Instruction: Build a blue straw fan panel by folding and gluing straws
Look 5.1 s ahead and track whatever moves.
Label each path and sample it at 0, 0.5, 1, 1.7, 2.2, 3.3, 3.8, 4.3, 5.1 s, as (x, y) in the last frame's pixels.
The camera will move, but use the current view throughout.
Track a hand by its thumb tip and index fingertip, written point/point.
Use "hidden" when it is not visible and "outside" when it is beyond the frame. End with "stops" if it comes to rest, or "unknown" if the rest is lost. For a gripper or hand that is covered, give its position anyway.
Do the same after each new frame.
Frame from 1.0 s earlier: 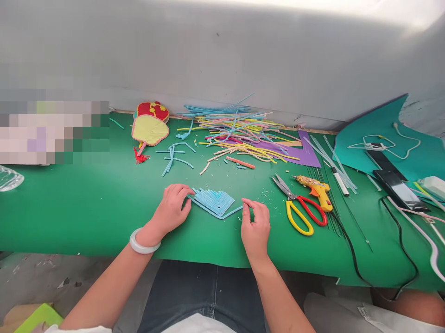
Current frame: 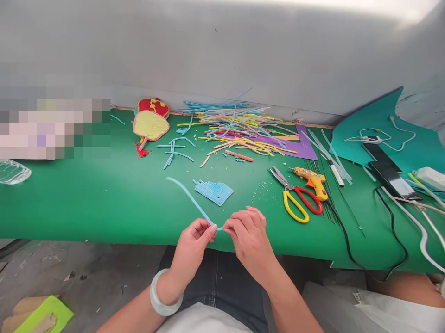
blue straw fan panel: (215, 191) (215, 191) (215, 191) (215, 191) (215, 191) (220, 193) (219, 194) (217, 174) (224, 188)
long bent blue straw: (198, 207) (196, 216) (203, 209) (198, 214) (211, 204) stops
yellow hot glue gun: (314, 180) (314, 180) (314, 180) (314, 180) (314, 180) hidden (313, 177) (368, 159) (276, 207)
left hand: (218, 224)/(214, 230) (218, 235)/(213, 242) (222, 239)/(215, 249) (221, 231)/(216, 234) (213, 222)/(207, 230) (220, 193)/(216, 185) (219, 192)/(218, 184) (221, 173)/(215, 174) (228, 186)/(221, 188)
right hand: (231, 225)/(225, 229) (225, 237)/(221, 241) (227, 234)/(226, 243) (222, 220)/(222, 231) (235, 209)/(239, 220) unknown

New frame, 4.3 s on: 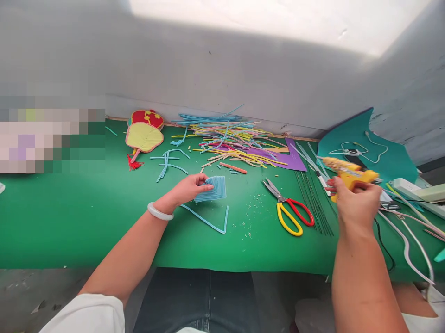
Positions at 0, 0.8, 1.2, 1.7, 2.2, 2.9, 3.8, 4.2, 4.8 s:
blue straw fan panel: (212, 189) (219, 204) (220, 204) (220, 205) (221, 206) (219, 203) (218, 201) stops
yellow hot glue gun: (352, 175) (269, 222) (274, 223) (271, 222) (271, 223) (270, 226) (269, 228) stops
left hand: (216, 187)/(210, 188) (223, 202)/(216, 204) (224, 202)/(215, 203) (224, 203)/(215, 204) (223, 202)/(216, 204) (223, 200)/(218, 202) (221, 196)/(212, 199) (221, 195)/(210, 196) (219, 193)/(213, 194)
right hand: (342, 177)/(363, 182) (260, 228)/(254, 228) (261, 228)/(253, 230) (256, 226)/(249, 231) (256, 226)/(249, 234) (255, 229)/(249, 238) (254, 232)/(248, 240) (254, 231)/(249, 242) (254, 233)/(249, 245)

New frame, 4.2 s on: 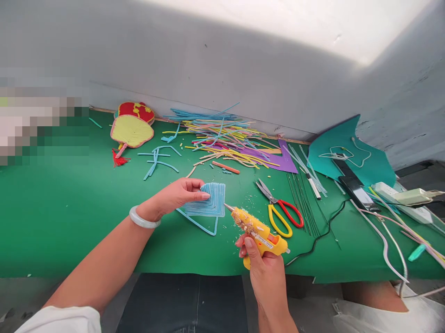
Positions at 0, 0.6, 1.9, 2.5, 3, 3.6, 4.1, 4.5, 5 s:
yellow hot glue gun: (260, 233) (260, 234) (260, 233) (262, 237) (268, 235) (249, 234) (228, 239) stops
left hand: (211, 196)/(200, 197) (210, 194)/(204, 194) (211, 197)/(200, 199) (209, 193)/(203, 194) (211, 194)/(204, 195) (212, 185)/(210, 189) (212, 186)/(208, 193) stops
right hand: (245, 234)/(239, 245) (245, 236)/(239, 249) (246, 234)/(241, 250) (246, 238)/(240, 250) (251, 237)/(242, 243) (234, 236)/(231, 241) (217, 243)/(219, 247) stops

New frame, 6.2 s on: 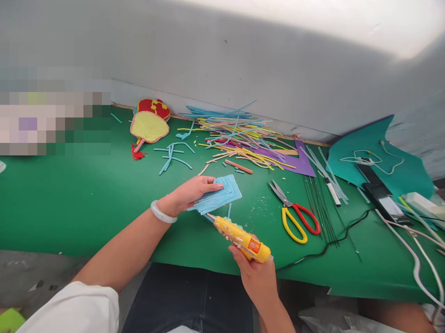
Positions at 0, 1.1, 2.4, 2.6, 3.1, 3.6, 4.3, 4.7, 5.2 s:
yellow hot glue gun: (242, 240) (252, 236) (264, 233) (267, 233) (270, 233) (275, 233) (277, 234) (276, 235) (271, 235)
right hand: (231, 243)/(231, 247) (240, 237)/(240, 241) (251, 235)/(251, 239) (254, 234)/(253, 240) (256, 235)/(255, 238) (261, 235)/(258, 242) (262, 235)/(259, 243) (261, 237)/(259, 246) (257, 237)/(256, 248)

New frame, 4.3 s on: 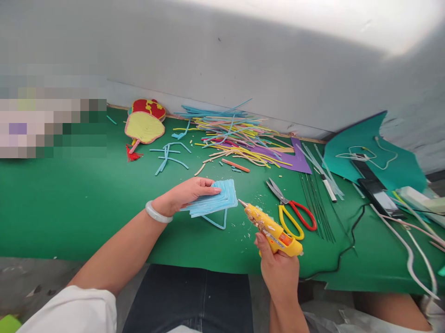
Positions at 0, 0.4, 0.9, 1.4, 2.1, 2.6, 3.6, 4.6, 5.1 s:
blue straw fan panel: (215, 198) (214, 195) (215, 195) (215, 195) (211, 191) (212, 197) (216, 204) (215, 205) (216, 208)
yellow hot glue gun: (273, 231) (272, 233) (267, 233) (278, 234) (267, 193) (263, 190) stops
left hand: (225, 193)/(212, 197) (224, 188)/(213, 196) (225, 188)/(214, 195) (225, 190)/(216, 195) (218, 185)/(212, 185) (218, 192)/(214, 192) (220, 198)/(217, 196) (216, 197)/(215, 196) (216, 200)/(215, 198)
right hand: (258, 233)/(256, 241) (257, 235)/(256, 244) (253, 235)/(253, 246) (260, 236)/(255, 240) (261, 191)/(267, 192) (261, 189)/(268, 192) (227, 228)/(227, 232) (225, 225)/(224, 228) (224, 224)/(223, 228)

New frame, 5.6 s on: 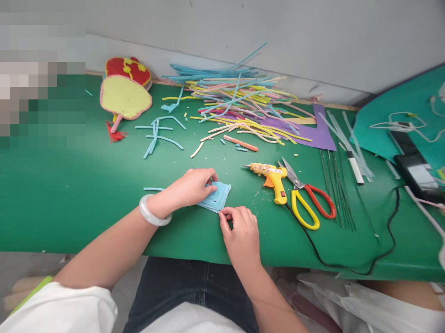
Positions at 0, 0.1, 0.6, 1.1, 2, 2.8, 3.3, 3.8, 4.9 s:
long bent blue straw: (201, 205) (201, 205) (207, 206) stops
left hand: (216, 187)/(216, 185) (216, 188)/(217, 185) (217, 186)/(220, 181) (222, 191)/(229, 192) (221, 191)/(226, 191) (218, 190)/(225, 196) (221, 190)/(231, 192) (222, 192)/(230, 193) (216, 200)/(223, 193)
right hand: (223, 212)/(222, 217) (223, 211)/(222, 216) (223, 211)/(223, 216) (222, 211)/(222, 216) (234, 208)/(232, 209) (237, 183)/(234, 185) (237, 186)/(233, 187) (236, 188)/(234, 188) (225, 213)/(239, 220)

